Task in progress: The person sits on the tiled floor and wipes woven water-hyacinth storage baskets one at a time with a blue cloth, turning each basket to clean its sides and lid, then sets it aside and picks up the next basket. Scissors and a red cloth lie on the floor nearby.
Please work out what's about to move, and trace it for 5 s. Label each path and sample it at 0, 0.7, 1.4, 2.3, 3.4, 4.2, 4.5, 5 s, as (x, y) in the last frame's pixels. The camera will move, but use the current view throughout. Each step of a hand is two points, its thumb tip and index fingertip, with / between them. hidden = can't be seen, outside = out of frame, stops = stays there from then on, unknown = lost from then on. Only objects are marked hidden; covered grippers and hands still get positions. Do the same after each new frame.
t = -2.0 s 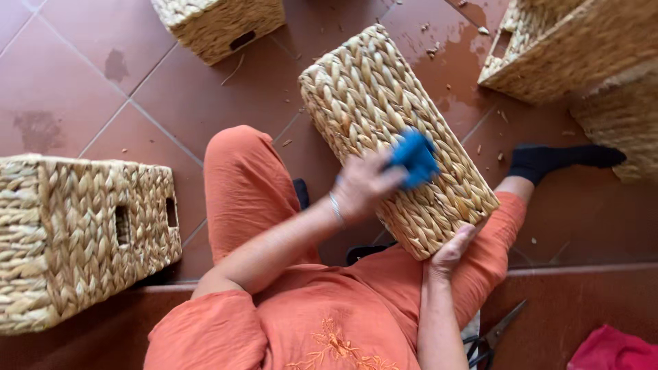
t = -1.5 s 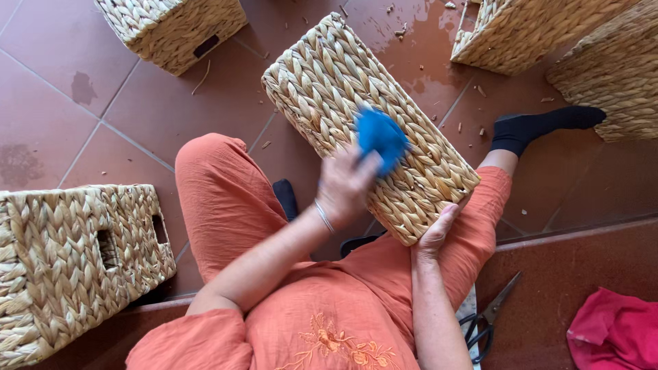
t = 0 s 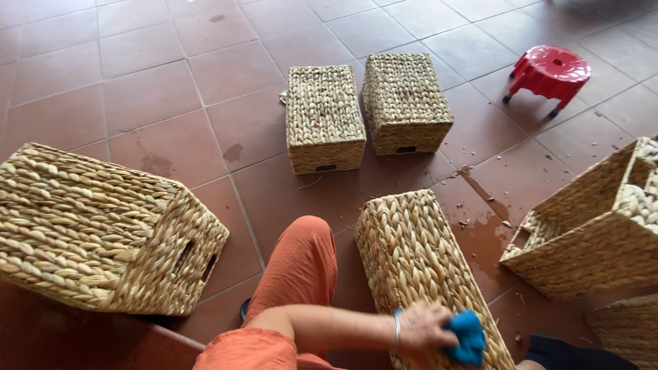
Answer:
blue cloth: (465, 337) (428, 224) (440, 298) (388, 225) (389, 215) (517, 350) (488, 269) (525, 310)
woven water-hyacinth basket: hidden (409, 302) (395, 284) (389, 270) (446, 296) (447, 272) (458, 287) (446, 257)
left hand: (435, 351)/(455, 344) (419, 248)/(437, 231) (406, 306)/(428, 301) (373, 249)/(386, 228) (383, 232)/(389, 213) (473, 366)/(499, 353) (451, 280)/(474, 273) (485, 321)/(499, 309)

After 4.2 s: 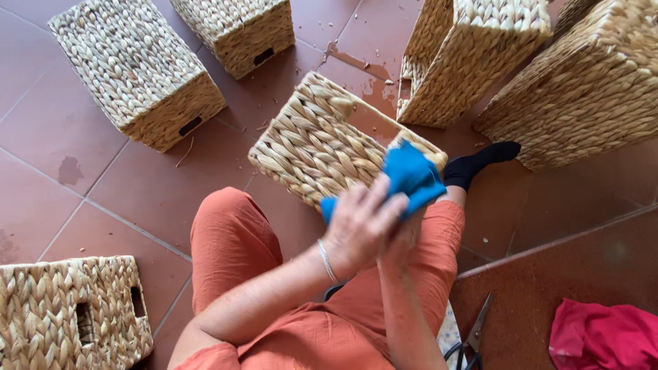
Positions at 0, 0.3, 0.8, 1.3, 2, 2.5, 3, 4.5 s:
blue cloth: (409, 179) (362, 125) (404, 141) (399, 190) (387, 217) (315, 96) (419, 208) (380, 127)
woven water-hyacinth basket: (339, 149) (352, 156) (334, 136) (323, 155) (326, 170) (358, 169) (353, 156) (367, 158)
left hand: (385, 213)/(396, 191) (340, 154)/(353, 136) (381, 171)/(385, 154) (372, 225)/(382, 203) (358, 240)/(374, 218) (312, 121)/(310, 98) (395, 228)/(408, 208) (372, 159)/(376, 140)
right hand: (406, 199)/(426, 179) (403, 198)/(432, 175) (384, 186)/(405, 169) (438, 164)/(418, 177) (423, 197)/(409, 211) (444, 194)/(427, 208) (451, 194)/(430, 201) (463, 174)/(433, 176)

